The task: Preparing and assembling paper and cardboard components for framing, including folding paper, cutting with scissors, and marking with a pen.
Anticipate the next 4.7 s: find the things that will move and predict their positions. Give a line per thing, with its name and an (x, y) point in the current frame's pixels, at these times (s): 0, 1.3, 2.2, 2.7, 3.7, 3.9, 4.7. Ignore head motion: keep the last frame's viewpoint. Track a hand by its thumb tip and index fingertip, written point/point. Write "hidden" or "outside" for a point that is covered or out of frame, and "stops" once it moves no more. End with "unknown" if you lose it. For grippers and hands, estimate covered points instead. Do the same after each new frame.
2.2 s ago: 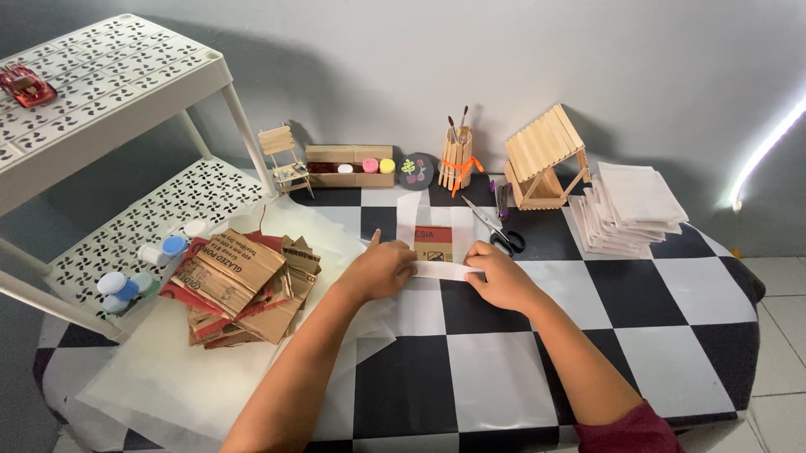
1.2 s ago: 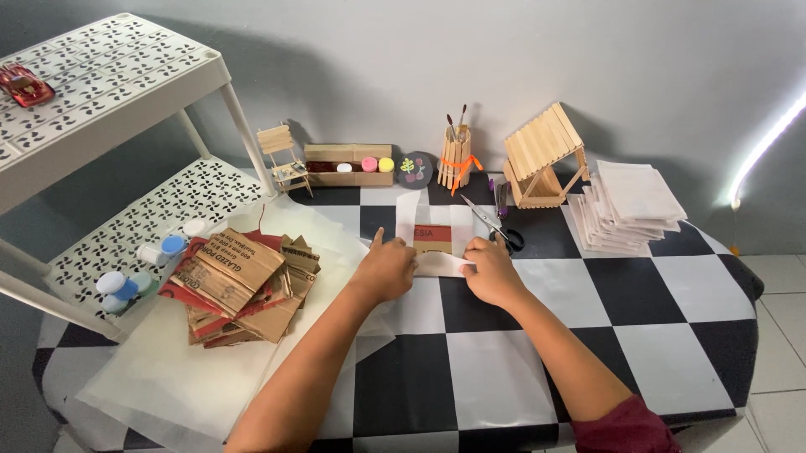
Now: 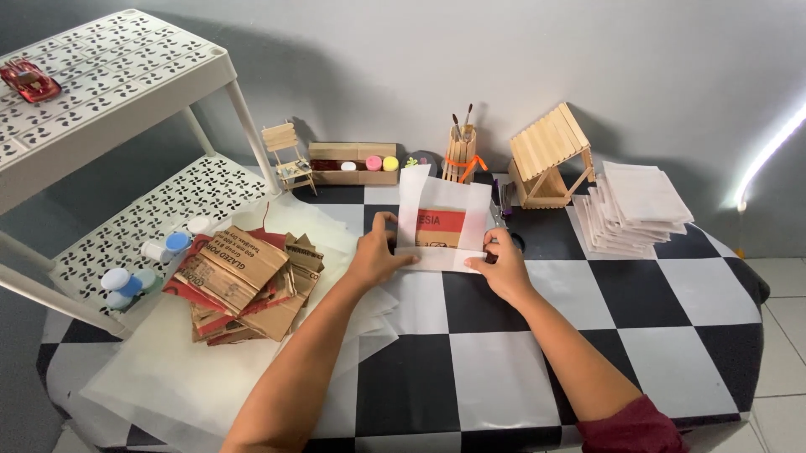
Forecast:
red and brown cardboard piece wrapped in white paper: (441, 228) (437, 214) (435, 218) (435, 222) (400, 191) (393, 191) (409, 191)
small purple stapler: (505, 198) (505, 198) (505, 198) (505, 198) (512, 212) (512, 215) (437, 252)
left hand: (417, 263)/(397, 224) (423, 242)/(416, 229) (426, 255)/(417, 238) (421, 257)/(413, 238) (413, 230)/(397, 219) (409, 228)/(394, 218) (421, 234)/(409, 218)
right hand: (467, 263)/(484, 246) (486, 238)/(487, 233) (489, 240)/(498, 243) (486, 242)/(489, 239) (506, 220)/(521, 223) (512, 223)/(524, 213) (421, 258)/(426, 257)

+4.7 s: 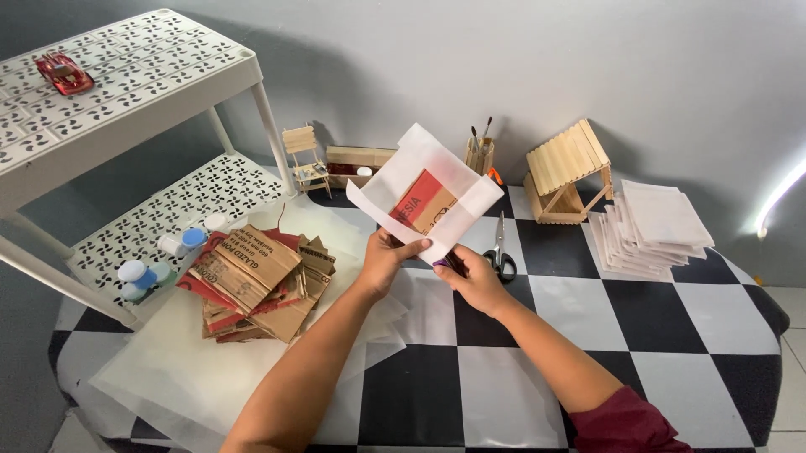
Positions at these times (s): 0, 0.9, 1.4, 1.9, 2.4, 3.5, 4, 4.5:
red and brown cardboard piece wrapped in white paper: (424, 199) (438, 213) (431, 202) (432, 194) (422, 199) (434, 212) (438, 213) (427, 205)
small purple stapler: (450, 262) (451, 270) (487, 261) (478, 268) (482, 253) (468, 263) (468, 262) (475, 253)
left hand: (435, 243)/(422, 226) (443, 257)/(435, 232) (415, 232)/(411, 222) (413, 220)/(408, 209) (446, 251)/(436, 232) (445, 274)/(434, 244) (447, 263)/(434, 238) (437, 245)/(423, 228)
right hand: (433, 267)/(437, 266) (430, 268)/(449, 294) (469, 235)/(472, 245) (460, 243)/(461, 245) (459, 243)/(464, 229) (455, 267)/(453, 256) (454, 264)/(448, 252) (459, 251)/(462, 238)

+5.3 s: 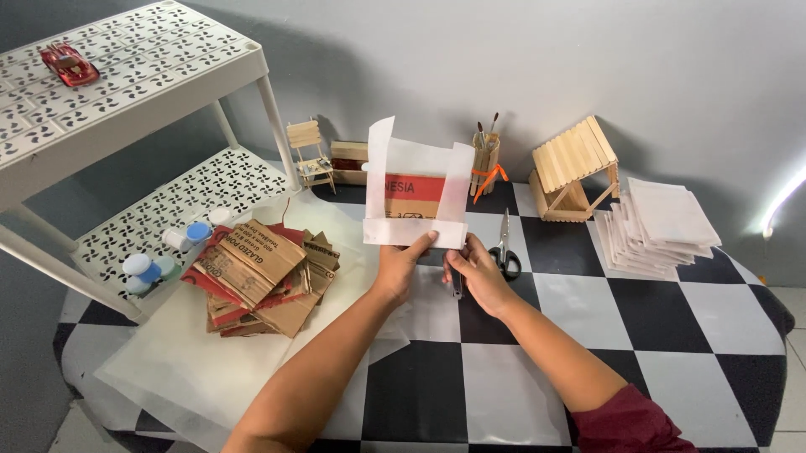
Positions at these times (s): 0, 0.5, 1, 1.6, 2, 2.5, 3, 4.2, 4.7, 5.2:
red and brown cardboard piece wrapped in white paper: (416, 194) (421, 197) (424, 198) (426, 200) (423, 189) (443, 230) (439, 233) (449, 225) (440, 207) (448, 237)
small purple stapler: (456, 272) (456, 266) (458, 266) (461, 269) hidden hidden hidden hidden (504, 255) hidden
left hand: (443, 228)/(425, 220) (452, 231)/(441, 227) (454, 233)/(445, 229) (457, 236)/(443, 226) (414, 230)/(394, 208) (404, 230)/(405, 204) (391, 231)/(394, 208) (409, 250)/(415, 230) (396, 222)/(395, 220) (401, 245)/(412, 227)
right hand: (447, 249)/(445, 241) (456, 239)/(448, 235) (458, 238)/(449, 235) (451, 241)/(447, 242) (472, 250)/(480, 225) (492, 224)/(538, 195) (477, 242)/(473, 243) (489, 237)/(485, 230) (521, 224)/(515, 214) (482, 237)/(480, 233)

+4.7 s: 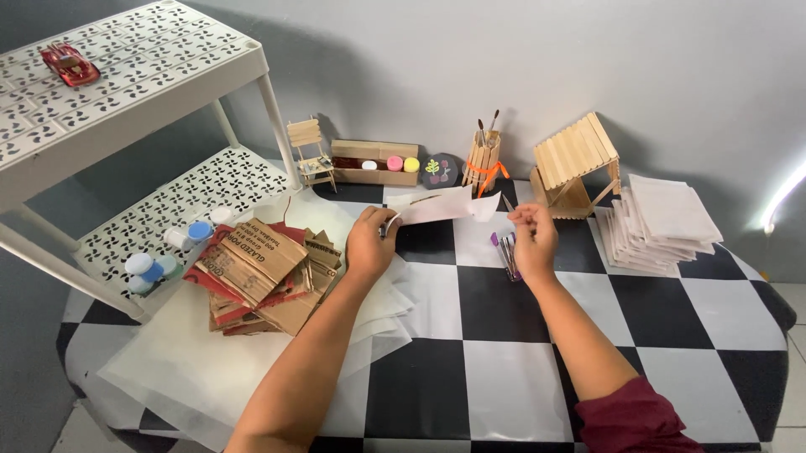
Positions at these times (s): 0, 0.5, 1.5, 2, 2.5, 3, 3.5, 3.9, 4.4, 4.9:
red and brown cardboard piece wrapped in white paper: (441, 206) (449, 236) (435, 226) (430, 227) (432, 225) (427, 227) (428, 229) (431, 233) (434, 235) (448, 220)
left hand: (397, 221)/(396, 219) (402, 245)/(413, 227) (409, 253)/(423, 233) (444, 254)/(446, 250) (439, 265)/(449, 251) (447, 250)/(447, 244) (450, 245)/(446, 243) (452, 243)/(446, 247) (458, 253)/(449, 254) (460, 245)/(458, 199)
right hand: (522, 223)/(516, 213) (483, 235)/(481, 232) (471, 252)/(467, 246) (474, 252)/(467, 246) (478, 255)/(464, 249) (464, 258)/(462, 247) (465, 253)/(466, 254) (464, 249)/(466, 251) (475, 238)/(472, 240) (481, 239)/(488, 239)

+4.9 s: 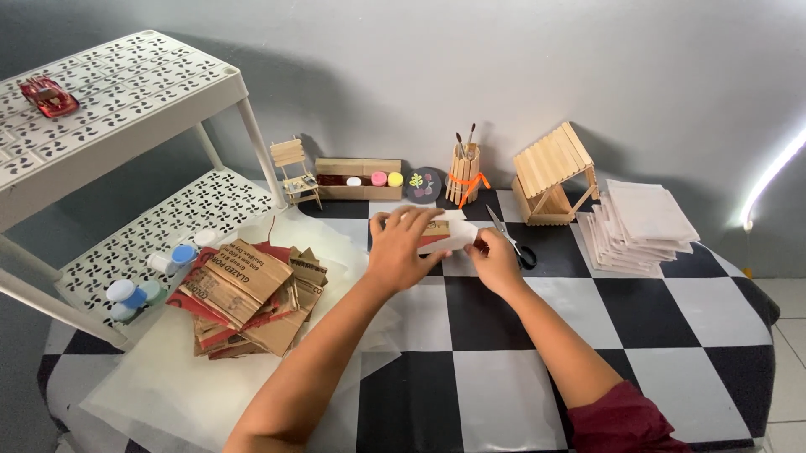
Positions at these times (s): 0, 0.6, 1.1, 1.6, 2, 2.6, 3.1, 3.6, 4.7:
left hand: (444, 254)/(440, 209) (407, 258)/(410, 242) (403, 257)/(409, 252) (404, 249)/(399, 244) (396, 238)/(393, 238) (415, 239)/(407, 230) (407, 237)/(400, 237) (404, 234)/(402, 243) (395, 229)/(368, 207)

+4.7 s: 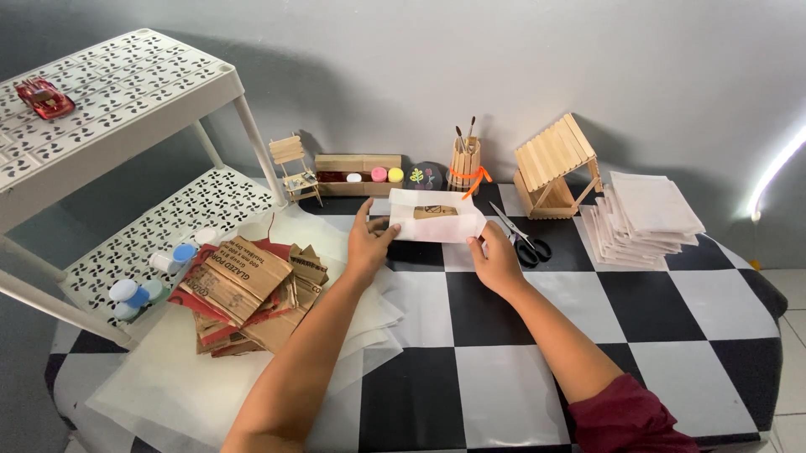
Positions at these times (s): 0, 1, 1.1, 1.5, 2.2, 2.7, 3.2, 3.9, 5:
red and brown cardboard piece wrapped in white paper: (435, 215) (408, 179) (408, 180) (419, 185) (458, 203) (459, 205) (431, 199) (413, 229) (412, 241)
small purple stapler: hidden (495, 240) (487, 240) (474, 236) (456, 254) (459, 257) (485, 240) (498, 247) (498, 247)
left hand: (395, 226)/(368, 203) (399, 218)/(388, 210) (403, 219)/(392, 210) (417, 227)/(409, 219) (441, 245)/(436, 236) (441, 248)/(436, 240) (392, 221)/(395, 213) (441, 263)/(442, 227) (436, 267)/(431, 253)
right hand: (469, 237)/(472, 243) (484, 245)/(499, 234) (481, 249)/(484, 228) (472, 246)/(481, 235) (439, 249)/(444, 254) (438, 248)/(448, 262) (477, 239)/(488, 215) (446, 255)/(448, 255) (446, 261)/(450, 262)

